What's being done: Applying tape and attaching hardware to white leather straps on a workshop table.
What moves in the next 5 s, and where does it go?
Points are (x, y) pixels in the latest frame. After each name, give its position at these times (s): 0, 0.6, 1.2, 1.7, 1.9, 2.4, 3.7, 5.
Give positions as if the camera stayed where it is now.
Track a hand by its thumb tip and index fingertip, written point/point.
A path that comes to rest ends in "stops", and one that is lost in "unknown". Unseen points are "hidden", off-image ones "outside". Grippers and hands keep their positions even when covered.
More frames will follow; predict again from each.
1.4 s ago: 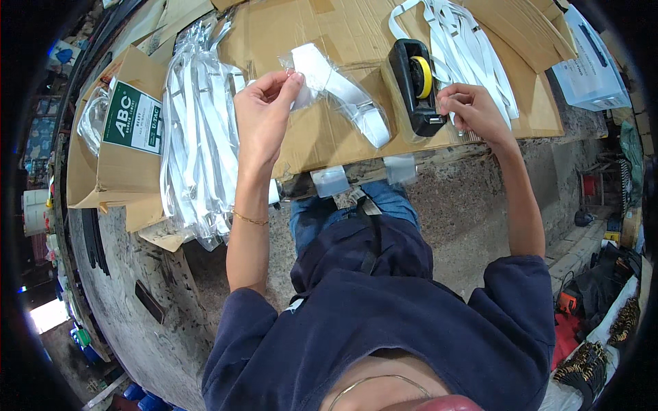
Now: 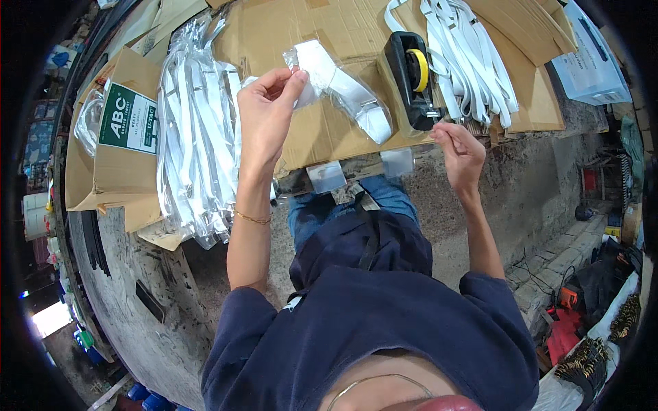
left hand: (302, 74)/(304, 73) (304, 73)/(306, 74) (307, 74)/(310, 75) (307, 75)/(309, 76) (308, 74)/(310, 75) (313, 73)/(314, 73) (325, 74)/(327, 72) (333, 89)/(325, 80)
right hand: (440, 133)/(437, 125) (442, 137)/(441, 131) (446, 117)/(445, 126) (439, 124)/(441, 116) (437, 129)/(435, 113) (436, 142)/(436, 122) (355, 66)/(347, 63) (339, 69)/(344, 66)

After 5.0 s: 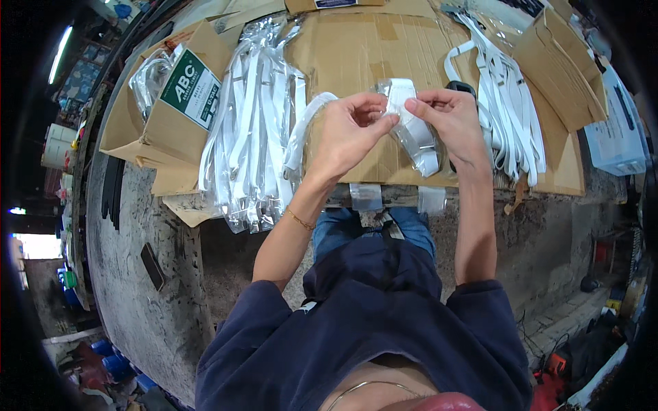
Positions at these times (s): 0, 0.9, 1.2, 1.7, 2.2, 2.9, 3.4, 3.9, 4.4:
white suspenders in clear plastic sleeve: (405, 109) (380, 73) (381, 52) outside outside outside outside outside outside
left hand: (397, 119)/(391, 110) (379, 99)/(366, 81) (379, 80)/(360, 87) outside outside outside unknown
right hand: (405, 104)/(408, 101) (386, 9)/(375, 5) outside unknown

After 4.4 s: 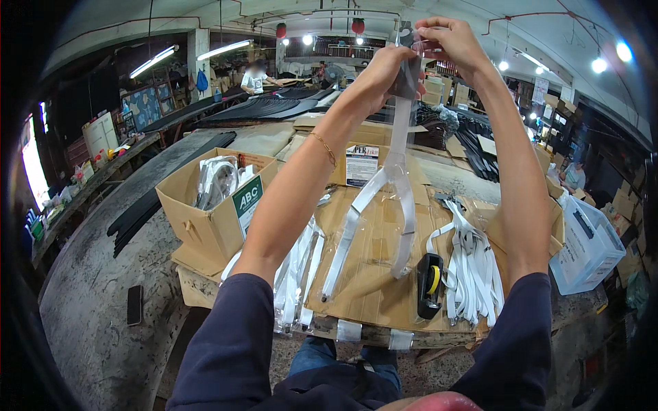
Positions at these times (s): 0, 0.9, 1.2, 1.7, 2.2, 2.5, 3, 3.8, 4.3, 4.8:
white suspenders in clear plastic sleeve: (397, 156) (405, 164) (400, 162) (397, 160) (406, 179) (395, 180) (393, 181) (380, 193) (393, 189) (394, 195)
left hand: (410, 53)/(419, 65) (417, 91)/(407, 95) (422, 103)/(417, 93) (407, 87)/(406, 75) (416, 81)/(421, 90) (411, 86)/(419, 92) (407, 90)/(415, 96) (408, 104)/(403, 93) (410, 124)/(412, 122) (404, 109)/(415, 118)
right hand: (416, 29)/(415, 26) (429, 33)/(427, 29) (440, 31)/(438, 25) (430, 52)/(433, 47) (426, 50)/(422, 50) (418, 62)/(417, 61) (408, 69)/(407, 66) (410, 75)/(407, 71) (414, 81)/(416, 73) (408, 85)/(415, 75)

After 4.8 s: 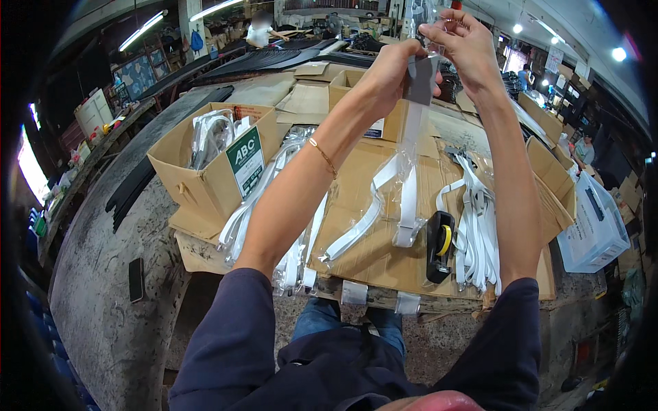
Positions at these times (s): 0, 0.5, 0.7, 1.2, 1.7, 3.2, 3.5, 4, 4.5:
white suspenders in clear plastic sleeve: (408, 146) (408, 134) (408, 118) (416, 87) (417, 99) (418, 126) (418, 124) (416, 124) (429, 115)
left hand: (422, 50)/(434, 62) (431, 70)/(426, 72) (429, 56)/(423, 57) (450, 30)/(445, 28) (440, 34)/(429, 31) (423, 22)/(438, 34) (425, 29)/(433, 36) (440, 37)/(440, 42) (454, 71)/(452, 63)
right hand: (426, 25)/(433, 16) (438, 3)/(442, 0) (435, 0)/outside outside outside outside outside outside outside

